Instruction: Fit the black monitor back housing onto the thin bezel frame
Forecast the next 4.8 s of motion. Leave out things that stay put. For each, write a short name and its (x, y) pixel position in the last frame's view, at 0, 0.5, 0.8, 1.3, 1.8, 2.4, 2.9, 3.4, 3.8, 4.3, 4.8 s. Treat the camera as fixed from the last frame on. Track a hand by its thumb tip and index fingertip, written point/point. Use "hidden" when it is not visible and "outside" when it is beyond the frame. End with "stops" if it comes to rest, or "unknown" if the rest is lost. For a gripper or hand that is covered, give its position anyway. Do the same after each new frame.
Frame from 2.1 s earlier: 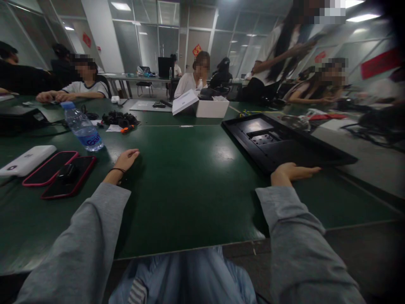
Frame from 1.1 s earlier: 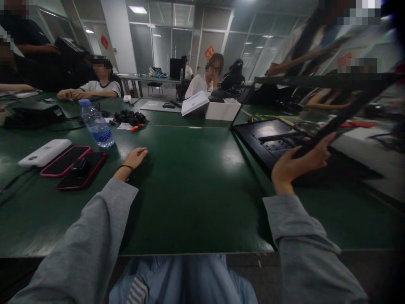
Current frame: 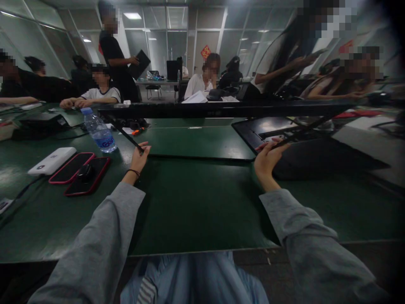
thin black monitor bezel frame: (206, 133) (200, 125) (194, 128) (190, 130) (201, 120) (191, 144) (191, 149) (196, 130) (189, 147) (192, 152) (194, 148)
left hand: (149, 147)/(147, 144) (144, 147)/(140, 142) (142, 150)/(138, 145) (137, 147)/(136, 143) (138, 144)/(137, 140) (143, 153)/(141, 150) (145, 157)/(144, 156) (144, 149)/(139, 141) (146, 157)/(145, 155) (150, 159)/(147, 153) (163, 166)/(160, 165)
right hand: (273, 142)/(273, 138) (249, 153)/(251, 147) (246, 152)/(245, 150) (250, 146)/(251, 141) (261, 145)/(264, 138) (247, 154)/(247, 151) (245, 157)/(243, 155) (256, 149)/(259, 142) (248, 157)/(247, 154) stops

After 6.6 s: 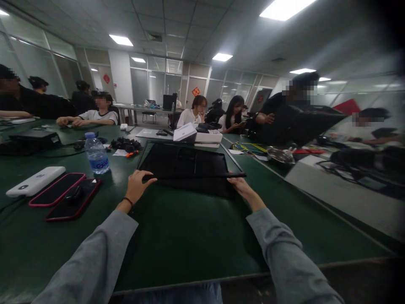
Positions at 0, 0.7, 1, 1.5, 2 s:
left hand: (155, 178)/(152, 176) (157, 184)/(153, 181) (156, 185)/(152, 183) (158, 189)/(152, 186) (157, 191)/(151, 187)

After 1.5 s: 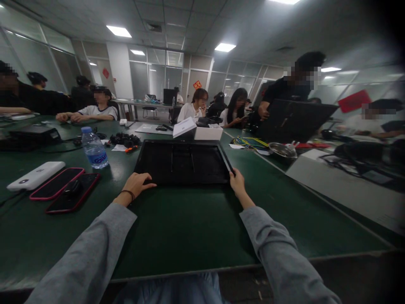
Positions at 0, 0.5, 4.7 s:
left hand: (156, 183)/(150, 181) (155, 185)/(149, 182) (138, 172)/(134, 170)
right hand: (230, 172)/(229, 168) (231, 174)/(230, 170) (237, 167)/(234, 156)

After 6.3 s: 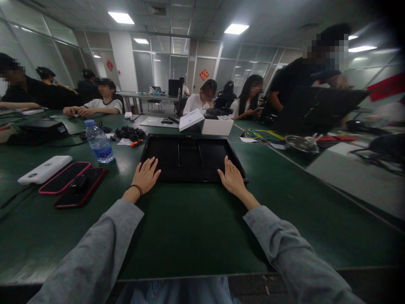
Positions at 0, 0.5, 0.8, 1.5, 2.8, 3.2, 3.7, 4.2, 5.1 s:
right hand: (219, 170)/(225, 156) (219, 171)/(223, 158) (222, 170)/(224, 160) (225, 172)/(218, 167) (226, 173)/(218, 167) (226, 173)/(218, 167) (226, 173)/(218, 167) (234, 169)/(228, 162) (240, 170)/(239, 162)

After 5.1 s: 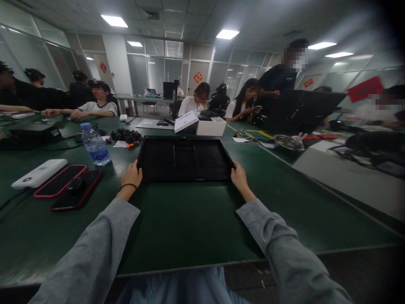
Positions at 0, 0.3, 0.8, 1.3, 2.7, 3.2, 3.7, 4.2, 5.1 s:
thin black monitor bezel frame: (185, 159) (185, 159) (184, 159) (182, 160) (264, 157) (272, 158) (252, 147) (228, 135) (190, 146)
black monitor back housing: (185, 159) (185, 159) (184, 159) (182, 160) (263, 159) (271, 161) stops

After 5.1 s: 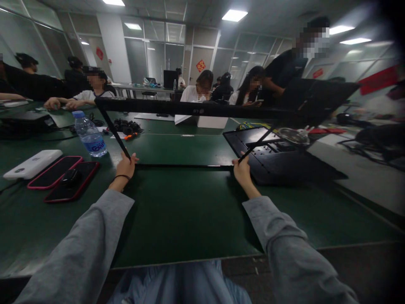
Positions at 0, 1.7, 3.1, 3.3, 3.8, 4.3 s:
thin black monitor bezel frame: (191, 138) (190, 135) (183, 157) stops
right hand: (236, 159)/(241, 152) (235, 162)/(238, 154) (234, 163)/(234, 160) stops

